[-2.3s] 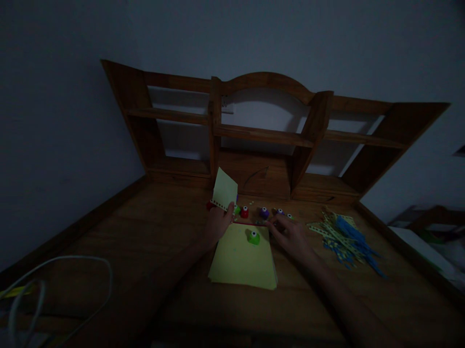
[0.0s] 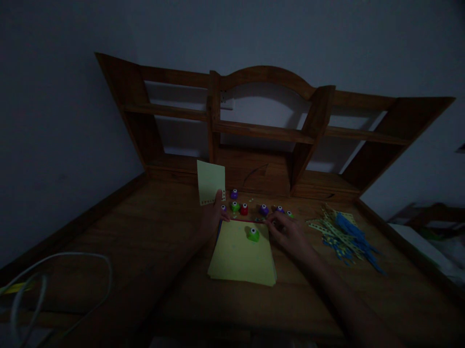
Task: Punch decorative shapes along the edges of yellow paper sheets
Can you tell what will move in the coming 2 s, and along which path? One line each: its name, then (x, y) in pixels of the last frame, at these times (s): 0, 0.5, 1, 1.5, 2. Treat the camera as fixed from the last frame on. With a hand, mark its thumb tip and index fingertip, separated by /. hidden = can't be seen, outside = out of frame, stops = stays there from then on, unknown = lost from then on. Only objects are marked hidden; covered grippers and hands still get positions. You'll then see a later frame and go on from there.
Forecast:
yellow paper sheet with punched edge: (211, 182) (211, 184) (214, 182) (211, 184) (232, 192)
left hand: (220, 192)/(229, 210) (221, 194)/(226, 206) (224, 194)/(234, 211) (224, 193)/(234, 207) (244, 206)/(233, 225)

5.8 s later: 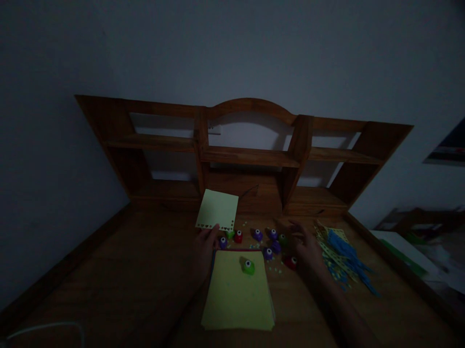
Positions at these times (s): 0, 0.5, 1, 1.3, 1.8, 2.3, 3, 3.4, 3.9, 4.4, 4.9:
yellow paper sheet with punched edge: (218, 210) (220, 211) (238, 214) (253, 217) (249, 217) (253, 220) (243, 218) (246, 219) (248, 222) (251, 223) (254, 228)
green craft punch: (283, 240) (282, 239) (283, 235) (284, 233) (276, 240) (273, 244) (269, 246) (269, 245) (269, 248) (267, 248) (267, 252)
left hand: (218, 227)/(217, 242) (220, 230)/(222, 238) (238, 234)/(240, 239) (253, 237)/(250, 244) (249, 238)/(245, 239) (253, 241)/(250, 237) (253, 242)/(253, 251) (253, 242)/(250, 252) (255, 245)/(251, 253) (256, 247)/(254, 249) (258, 252)/(254, 258)
right hand: (291, 235)/(291, 221) (285, 243)/(282, 235) unknown

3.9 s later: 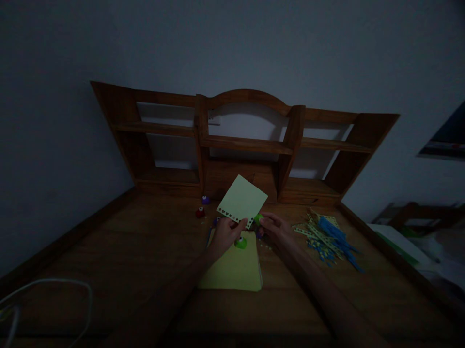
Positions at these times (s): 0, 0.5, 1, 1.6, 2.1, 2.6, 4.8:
green craft punch: (259, 219) (256, 220) (256, 223) (256, 224) (256, 227) (253, 226) (286, 211)
left hand: (247, 220)/(243, 229) (248, 223)/(246, 227) (250, 227)/(246, 233) (250, 228)/(249, 230) (251, 229)/(252, 224) (248, 224)/(249, 218) unknown
right hand: (261, 221)/(260, 216) (260, 222)/(260, 218) (259, 224)/(261, 225) (258, 225)/(258, 224) (258, 227)/(257, 222) (255, 226)/(254, 224) (284, 214)/(282, 210)

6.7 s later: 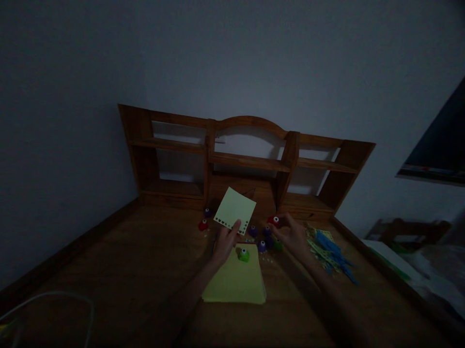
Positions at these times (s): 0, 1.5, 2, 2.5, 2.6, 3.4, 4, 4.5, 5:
yellow paper sheet with punched edge: (235, 211) (233, 213) (236, 214) (238, 215) (239, 215) (243, 216) (245, 218) (248, 220) (249, 222)
red craft punch: (274, 221) (264, 234) (263, 230) (265, 231) (266, 230) (264, 231) (263, 232) stops
right hand: (273, 226)/(276, 222) (267, 228)/(259, 229) (267, 229)/(263, 229) (266, 232)/(265, 227) (267, 231)/(264, 228) (265, 235)/(264, 227) (265, 235)/(264, 228) stops

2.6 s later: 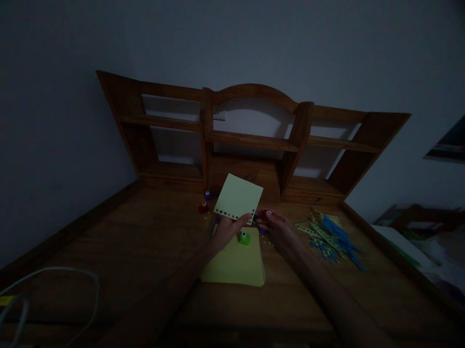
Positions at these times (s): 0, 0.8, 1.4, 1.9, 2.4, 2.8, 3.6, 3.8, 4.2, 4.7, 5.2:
yellow paper sheet with punched edge: (238, 198) (242, 199) (245, 201) (247, 203) (248, 206) (249, 206) (250, 208) (250, 208) (248, 209) (248, 210) (253, 203)
red craft punch: (267, 215) (264, 215) (263, 217) (262, 217) (261, 218) stops
left hand: (249, 215)/(247, 207) (251, 216)/(247, 202) (253, 219)/(248, 203) (255, 223)/(253, 209) (255, 224)/(253, 207) (256, 225)/(255, 209) (255, 226)/(255, 208) (256, 228)/(256, 210) (258, 228)/(257, 211) (256, 223)/(255, 208) (267, 233)/(262, 216)
right hand: (267, 215)/(265, 212) (265, 220)/(265, 211) (265, 220)/(265, 212) (264, 219)/(265, 214) (265, 222)/(264, 216) (263, 223)/(264, 219) (263, 223)/(263, 220) (263, 224)/(264, 222) (262, 225)/(261, 221) (262, 225)/(260, 218) (264, 223)/(261, 214)

